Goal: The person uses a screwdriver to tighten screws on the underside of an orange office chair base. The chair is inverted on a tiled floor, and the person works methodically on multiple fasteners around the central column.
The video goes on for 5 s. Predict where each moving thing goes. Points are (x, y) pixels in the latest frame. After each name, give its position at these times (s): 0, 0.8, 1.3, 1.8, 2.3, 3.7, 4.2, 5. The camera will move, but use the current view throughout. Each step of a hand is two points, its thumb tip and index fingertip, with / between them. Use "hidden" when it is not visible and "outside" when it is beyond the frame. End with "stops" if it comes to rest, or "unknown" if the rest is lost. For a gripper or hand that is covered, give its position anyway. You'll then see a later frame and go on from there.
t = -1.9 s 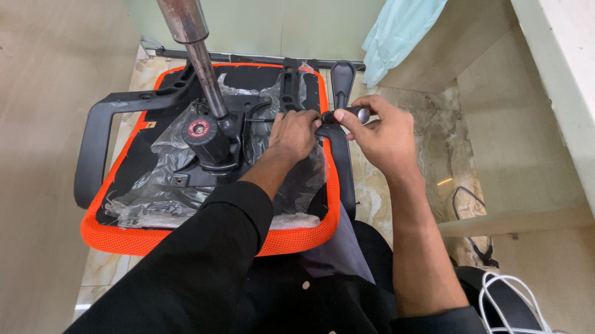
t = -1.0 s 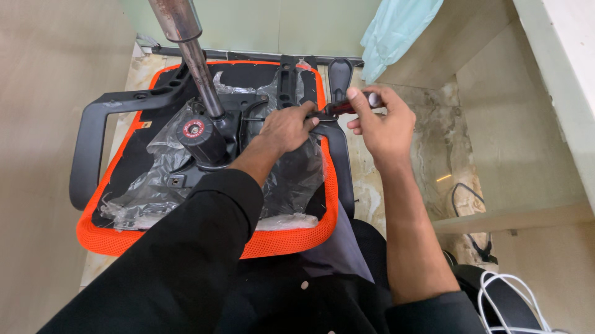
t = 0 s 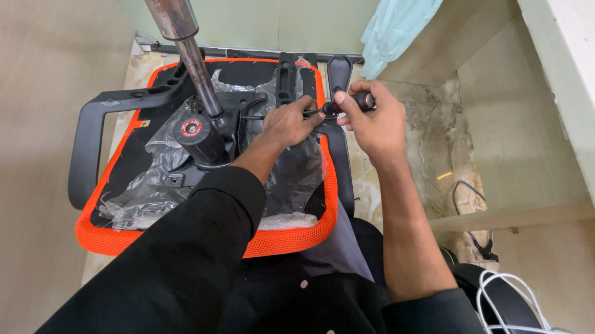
screwdriver with dark red handle and silver cap: (341, 106) (335, 105) (332, 112) (335, 109) (331, 116) (337, 109) (332, 117) (328, 112)
right hand: (339, 97)/(349, 85) (330, 96)/(343, 94) (327, 105)/(336, 103) (333, 107)/(346, 99) (321, 111)/(335, 109) (339, 94)/(347, 100) (324, 116)/(336, 105) (326, 116)/(344, 108)

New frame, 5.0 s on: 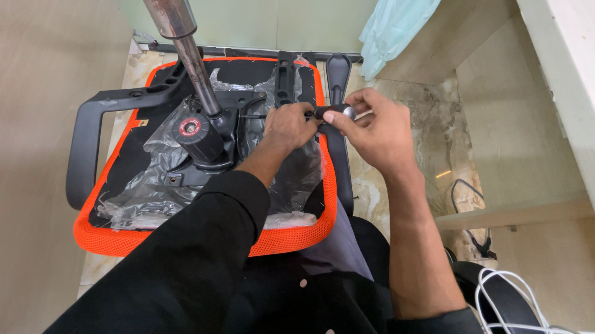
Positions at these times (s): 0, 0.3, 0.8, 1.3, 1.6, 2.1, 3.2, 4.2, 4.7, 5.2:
screwdriver with dark red handle and silver cap: (330, 112) (325, 119) (330, 120) (323, 122) (331, 116) (330, 118) (326, 121) (323, 120) (326, 117) (328, 118)
right hand: (327, 116)/(345, 109) (324, 132)/(331, 109) (331, 131)/(340, 115) (325, 135)/(324, 112) (330, 115)/(352, 123) (329, 123)/(349, 114) (327, 137)/(327, 115) (324, 136)/(331, 110) (321, 125)/(343, 114) (324, 124)/(343, 113)

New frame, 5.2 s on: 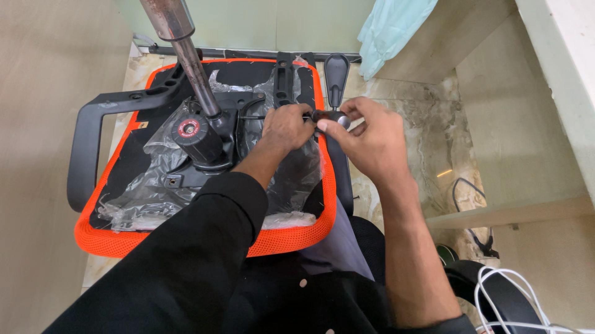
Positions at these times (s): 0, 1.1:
right hand: (323, 124)/(343, 112) (320, 125)/(353, 122)

